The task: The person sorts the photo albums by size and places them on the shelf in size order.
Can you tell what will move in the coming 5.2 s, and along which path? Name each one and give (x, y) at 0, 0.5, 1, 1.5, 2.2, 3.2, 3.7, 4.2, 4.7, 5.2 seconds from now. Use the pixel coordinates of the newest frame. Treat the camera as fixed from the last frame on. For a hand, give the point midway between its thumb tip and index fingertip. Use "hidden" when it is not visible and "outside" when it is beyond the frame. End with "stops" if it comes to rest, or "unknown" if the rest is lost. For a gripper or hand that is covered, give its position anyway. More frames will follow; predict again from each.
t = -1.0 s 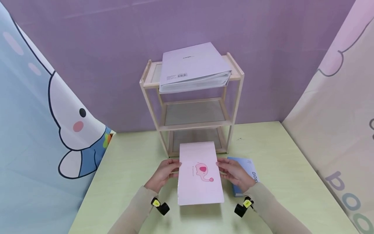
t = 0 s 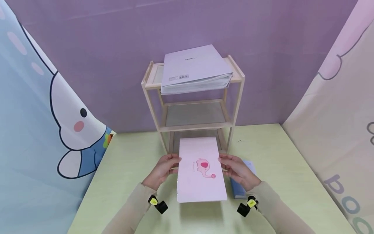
pink photo album with elephant: (200, 168) (202, 165) (201, 165) (201, 161) (201, 158) (199, 142) (199, 133) (196, 127) (197, 121) (197, 116)
left hand: (180, 159) (180, 156) (179, 155) (178, 152) (178, 148) (179, 133) (178, 126) (177, 119) (177, 114) (178, 110)
right hand: (217, 158) (218, 155) (218, 154) (218, 151) (218, 147) (216, 132) (214, 125) (212, 118) (211, 113) (211, 107)

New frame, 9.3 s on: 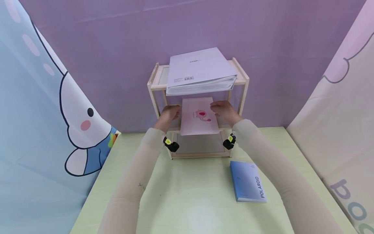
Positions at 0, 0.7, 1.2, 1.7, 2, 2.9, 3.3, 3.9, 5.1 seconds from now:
left hand: (179, 109) (182, 113) (183, 118) (186, 127) (185, 133) (193, 150) (198, 157) (204, 162) (211, 170)
right hand: (210, 107) (211, 114) (212, 119) (218, 129) (221, 138) (232, 155) (235, 164) (240, 168) (256, 171)

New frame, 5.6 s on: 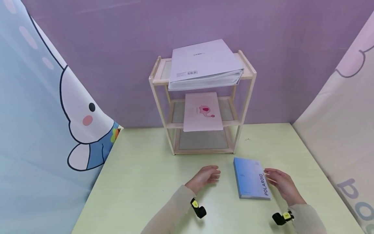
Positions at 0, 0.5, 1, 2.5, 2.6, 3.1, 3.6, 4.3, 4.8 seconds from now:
left hand: (217, 169) (221, 174) (227, 178) (234, 180) stops
right hand: (265, 171) (266, 174) (267, 173) (267, 174) (267, 174) (267, 174) (265, 175) (261, 178) (260, 177)

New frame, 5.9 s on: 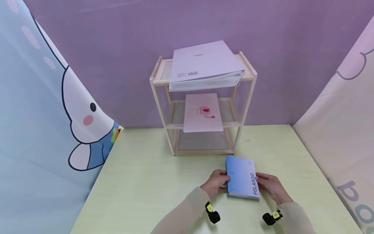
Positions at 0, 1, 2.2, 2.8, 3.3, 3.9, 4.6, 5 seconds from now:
small blue Polaroid album: (242, 177) (235, 173) (220, 163) (214, 156) (211, 152) (208, 147) (206, 145) (205, 143)
left hand: (229, 177) (222, 174) (207, 164) (202, 158) (197, 152) (195, 148) (193, 144) (192, 142)
right hand: (255, 176) (247, 173) (233, 162) (227, 156) (223, 151) (220, 145) (218, 143) (217, 141)

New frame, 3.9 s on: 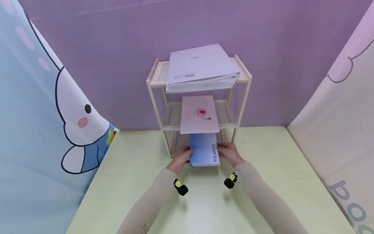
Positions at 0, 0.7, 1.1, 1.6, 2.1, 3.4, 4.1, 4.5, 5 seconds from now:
small blue Polaroid album: (204, 149) (202, 147) (201, 145) (199, 144) stops
left hand: (191, 149) (190, 145) (189, 143) (189, 143) (188, 139) stops
right hand: (216, 146) (214, 144) (213, 143) (211, 141) (210, 140) (208, 138) (206, 141) stops

